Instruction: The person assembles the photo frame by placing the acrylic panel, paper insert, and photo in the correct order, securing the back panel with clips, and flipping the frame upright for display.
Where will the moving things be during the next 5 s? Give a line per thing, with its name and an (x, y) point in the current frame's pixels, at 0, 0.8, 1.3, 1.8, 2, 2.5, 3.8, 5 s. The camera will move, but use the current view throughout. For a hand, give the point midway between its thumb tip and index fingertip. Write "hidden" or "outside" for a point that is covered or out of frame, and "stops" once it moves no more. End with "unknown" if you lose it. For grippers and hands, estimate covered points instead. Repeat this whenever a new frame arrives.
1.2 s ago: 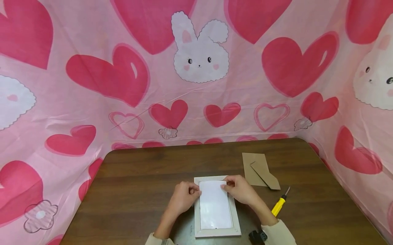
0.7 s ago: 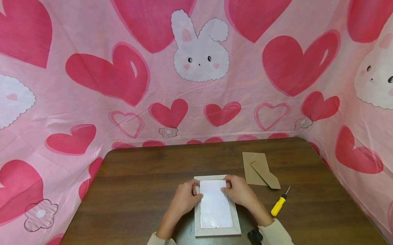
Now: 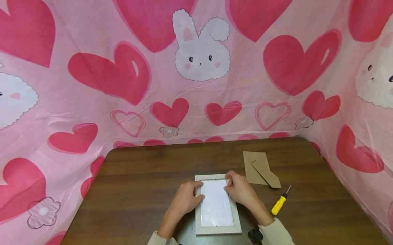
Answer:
left hand: (203, 193) (203, 193) (204, 193) (202, 191) (204, 187) (207, 176) (240, 166) (250, 170)
right hand: (226, 186) (224, 189) (223, 191) (223, 189) (223, 187) (232, 179) (262, 166) (269, 172)

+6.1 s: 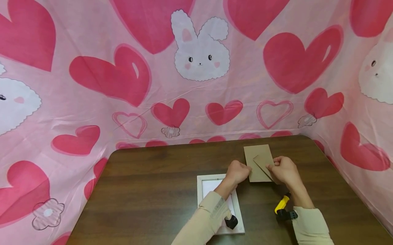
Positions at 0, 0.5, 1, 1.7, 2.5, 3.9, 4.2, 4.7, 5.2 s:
brown cardboard back panel with stand: (259, 164) (252, 161) (239, 164) (223, 176) (219, 189) (217, 201) (217, 201) (216, 202) (213, 205)
left hand: (251, 174) (241, 169) (227, 171) (212, 179) (206, 183) (206, 189) (210, 189) (228, 205) (226, 212)
right hand: (272, 166) (264, 163) (250, 166) (236, 174) (234, 190) (228, 198) (229, 197) (231, 200) (230, 203)

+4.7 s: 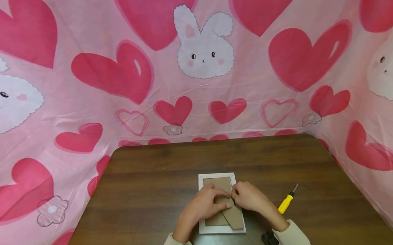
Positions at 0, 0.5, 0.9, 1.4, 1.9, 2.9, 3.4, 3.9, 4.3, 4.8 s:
left hand: (231, 204) (230, 211) (229, 212) (229, 214) (229, 216) (199, 198) (201, 198) stops
right hand: (234, 199) (233, 202) (233, 202) (233, 201) (232, 200) (230, 197) (230, 193) (243, 184) (261, 187) (279, 190)

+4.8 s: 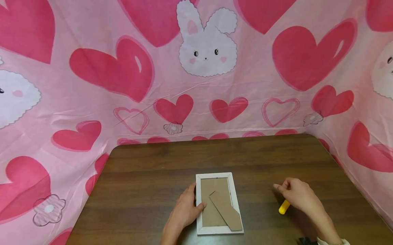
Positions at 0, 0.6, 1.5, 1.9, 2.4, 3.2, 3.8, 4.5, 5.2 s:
yellow-handled screwdriver: (287, 203) (287, 203) (284, 197) (276, 186) (266, 182) (246, 183) (238, 178) (228, 178) (223, 179)
left hand: (201, 195) (201, 196) (202, 195) (201, 195) (202, 194) (206, 181) stops
right hand: (281, 191) (286, 203) (283, 204) (278, 196) (266, 189) (248, 190) (231, 179) (225, 179) (226, 181)

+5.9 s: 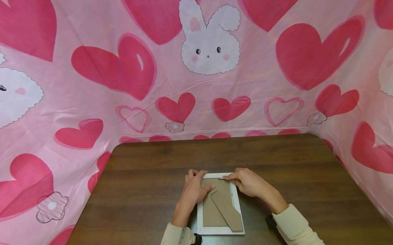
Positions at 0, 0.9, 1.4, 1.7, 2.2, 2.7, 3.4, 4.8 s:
yellow-handled screwdriver: (223, 179) (223, 179) (223, 179) (223, 179) (224, 180) (223, 180) (223, 180) (217, 196)
left hand: (211, 181) (211, 181) (211, 181) (211, 181) (211, 181) (210, 180) (211, 180) (205, 189)
right hand: (228, 182) (228, 182) (228, 184) (229, 184) (230, 184) (229, 183) (228, 186) (218, 200)

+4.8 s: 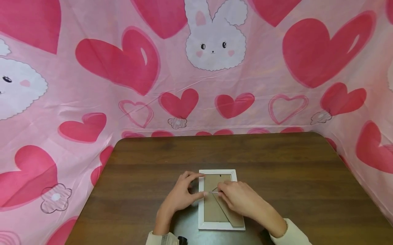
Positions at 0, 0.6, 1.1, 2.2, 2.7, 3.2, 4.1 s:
yellow-handled screwdriver: (218, 193) (206, 200) (243, 192) (209, 204) (209, 201) stops
left hand: (206, 185) (208, 199) stops
right hand: (219, 197) (209, 203) (213, 202) (213, 209) (214, 208) (212, 208) (215, 207)

